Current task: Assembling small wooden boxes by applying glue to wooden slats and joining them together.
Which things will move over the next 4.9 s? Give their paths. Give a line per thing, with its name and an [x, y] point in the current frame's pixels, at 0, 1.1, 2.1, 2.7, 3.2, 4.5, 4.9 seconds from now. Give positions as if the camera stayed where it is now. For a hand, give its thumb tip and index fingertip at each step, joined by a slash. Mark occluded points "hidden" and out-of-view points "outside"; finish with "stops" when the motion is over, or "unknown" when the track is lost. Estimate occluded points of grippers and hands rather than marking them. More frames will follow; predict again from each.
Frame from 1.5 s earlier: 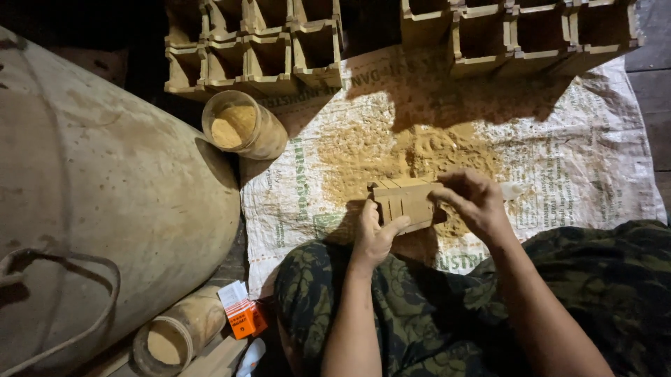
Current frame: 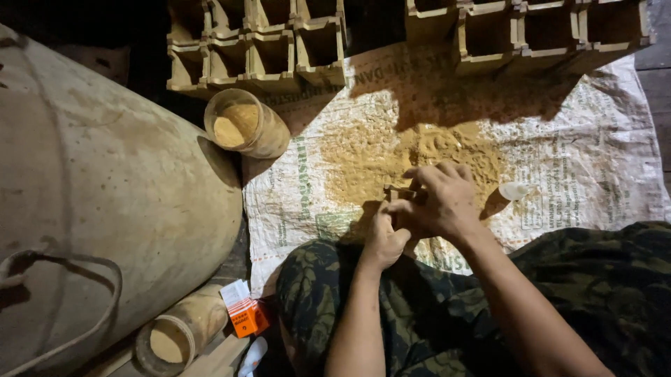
left hand: [407, 234]/[416, 211] [401, 217]/[386, 203] [409, 218]/[372, 203] [401, 214]/[386, 208] [397, 217]/[382, 209] [405, 219]/[388, 216] [406, 220]/[396, 211]
right hand: [405, 201]/[412, 190] [431, 185]/[438, 179] [446, 182]/[455, 172] [456, 193]/[457, 185] [461, 181]/[463, 182] [446, 200]/[449, 200] [436, 192]/[432, 186]

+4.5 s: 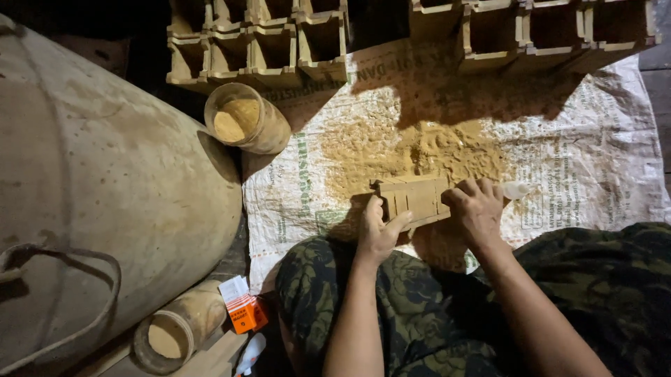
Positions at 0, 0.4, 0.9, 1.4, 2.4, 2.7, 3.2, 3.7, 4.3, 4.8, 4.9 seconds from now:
small white glue bottle: [515, 191] [515, 191] [515, 191] [515, 191] [515, 191] [515, 191] [500, 197] [464, 203] [421, 214] stops
left hand: [406, 218]/[389, 215] [408, 219]/[397, 211] [404, 231]/[391, 200] [409, 230]/[401, 227] [410, 214]/[391, 214] [416, 215]/[385, 219] [417, 215]/[380, 204] [421, 219]/[402, 209] [421, 222]/[414, 214] [425, 216]/[416, 214] [425, 215]/[416, 213]
right hand: [447, 199]/[449, 199] [438, 192]/[434, 185] [406, 193]/[407, 183] [412, 186]/[415, 176] [510, 211]/[534, 209] [512, 193]/[549, 182] [487, 193]/[493, 187] [453, 209]/[471, 198] [425, 220]/[428, 211] stops

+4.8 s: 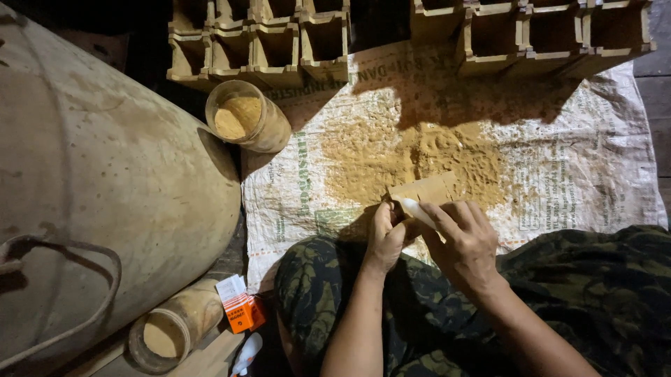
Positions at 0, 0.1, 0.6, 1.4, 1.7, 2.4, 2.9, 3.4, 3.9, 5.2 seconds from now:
small white glue bottle: [418, 212] [418, 212] [418, 213] [419, 213] [422, 214] [426, 211] [433, 211] [438, 208] [445, 207] [462, 204]
left hand: [425, 216]/[416, 214] [425, 214]/[415, 212] [423, 214]/[417, 208] [421, 217]/[419, 209] [425, 218]/[422, 211] [404, 223]/[399, 216] [420, 221]/[413, 214] [420, 224]/[410, 217] [421, 219]/[406, 215] [408, 222]/[398, 212]
right hand: [427, 214]/[425, 210] [424, 215]/[423, 210] [422, 216]/[421, 210] [422, 217]/[422, 213] [424, 217]/[426, 213] [435, 215]/[434, 212] [439, 218]/[437, 211] [451, 217]/[444, 211] [451, 213]/[451, 209] [467, 204]/[466, 204]

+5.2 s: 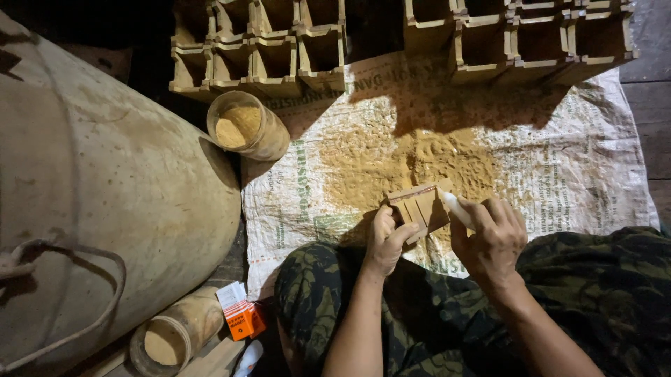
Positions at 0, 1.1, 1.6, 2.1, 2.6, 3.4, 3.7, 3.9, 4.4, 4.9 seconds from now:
small grooved wooden box: [419, 208] [423, 205] [357, 175] [331, 172] [356, 188] [399, 203] [406, 210] [407, 211] [353, 189] [381, 191]
small white glue bottle: [456, 207] [479, 198] [510, 192] [517, 195] [524, 187] stops
left hand: [404, 226]/[395, 216] [402, 230]/[395, 217] [377, 206]/[366, 193] [349, 194]/[341, 193] [321, 201]/[330, 185] [337, 193]/[361, 215] [343, 189]/[363, 215] [359, 199]/[367, 216] [345, 191]/[336, 181] [345, 192]/[353, 190]
right hand: [461, 207]/[460, 207] [483, 207]/[486, 197] [504, 201]/[522, 194] [517, 199]/[531, 196] [547, 208]/[585, 188] [426, 222]/[435, 210] [451, 190]/[439, 208] [460, 181]/[449, 213] [434, 198]/[441, 182] [424, 202]/[425, 198]

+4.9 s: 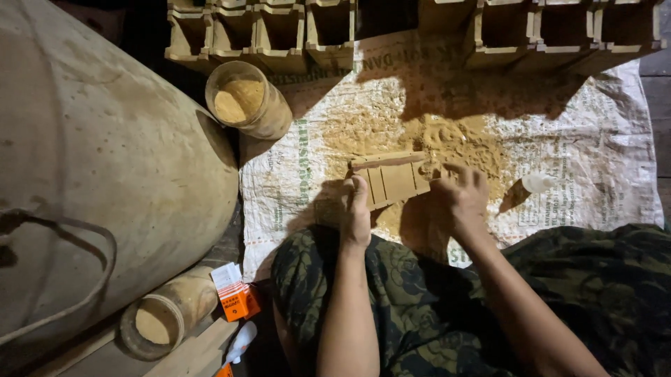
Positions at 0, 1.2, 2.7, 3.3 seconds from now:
small grooved wooden box: [390, 178] [403, 183] stops
left hand: [352, 178]/[359, 176] [369, 183]/[372, 170] [383, 175]/[376, 161] [370, 177]/[361, 165]
right hand: [434, 192]/[436, 187] [434, 204]/[444, 184] [430, 198]/[451, 177] [458, 206]/[456, 195]

